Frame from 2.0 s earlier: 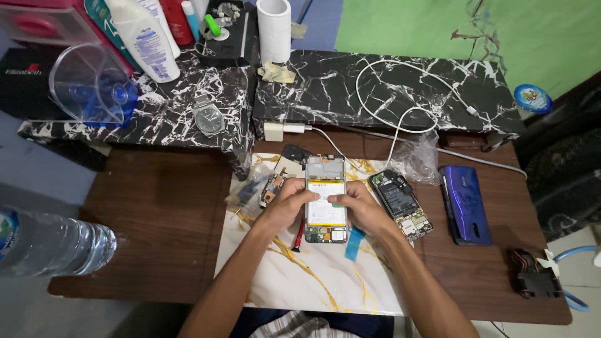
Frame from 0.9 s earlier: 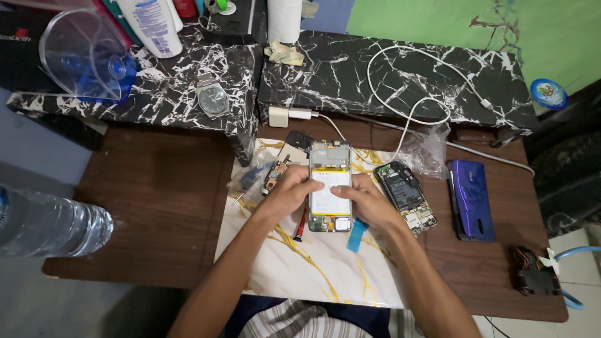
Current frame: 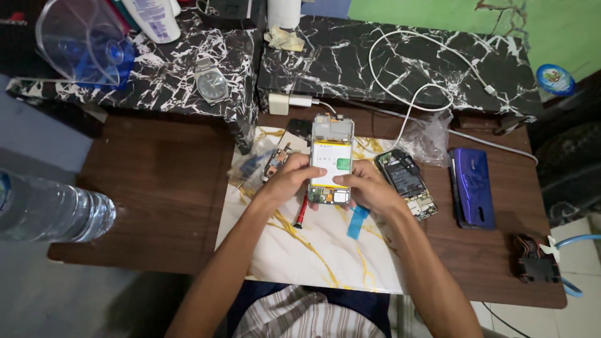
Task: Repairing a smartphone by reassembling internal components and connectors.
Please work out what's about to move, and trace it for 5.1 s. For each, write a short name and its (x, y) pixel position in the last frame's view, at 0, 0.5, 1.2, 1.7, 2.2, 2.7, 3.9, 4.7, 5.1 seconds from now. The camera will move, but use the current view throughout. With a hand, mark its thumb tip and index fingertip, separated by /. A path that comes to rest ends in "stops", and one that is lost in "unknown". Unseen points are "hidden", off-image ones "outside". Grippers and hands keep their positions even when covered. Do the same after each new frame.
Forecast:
open smartphone with white battery: (331, 161) (329, 156) (332, 156) (333, 165) (333, 175) (329, 174) (337, 158) (334, 166) (334, 176)
left hand: (323, 171)/(330, 176) (321, 168)/(326, 175) (323, 168)/(330, 174) (327, 167)/(330, 173) (330, 166)/(331, 177) (327, 158)/(331, 172) (330, 177)/(335, 177) (331, 164)/(335, 173) (332, 164)/(331, 182)
right hand: (336, 179)/(330, 181) (328, 170)/(324, 179) (330, 175)/(328, 179) (334, 163)/(324, 168) (339, 156)/(330, 175) (335, 162)/(324, 169) (340, 182)/(335, 182) (338, 160)/(327, 169) (340, 155)/(341, 172)

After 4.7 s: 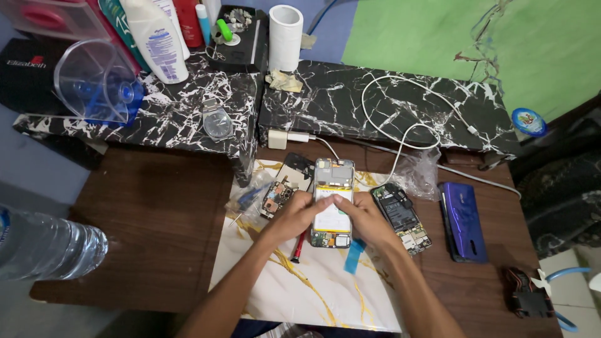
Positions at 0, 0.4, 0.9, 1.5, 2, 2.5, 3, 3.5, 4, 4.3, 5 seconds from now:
left hand: (329, 202)/(333, 210) (331, 202)/(329, 219) (327, 198)/(318, 219) (322, 211)/(328, 210) (320, 213)/(326, 212) (318, 211)/(329, 207) (315, 210)/(324, 205) (322, 212)/(330, 207) stops
right hand: (336, 198)/(325, 206) (338, 193)/(338, 209) (334, 200)/(328, 207) (334, 201)/(326, 213) (333, 196)/(330, 211) (325, 216)/(323, 222) (328, 214)/(325, 220) (335, 201)/(335, 224) (333, 201)/(331, 224) (330, 206)/(325, 219) (330, 207)/(325, 219)

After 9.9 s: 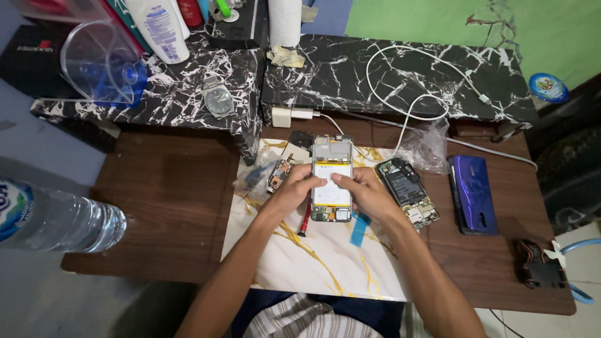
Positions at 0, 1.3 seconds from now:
left hand: (323, 182)/(332, 178) (331, 170)/(330, 189)

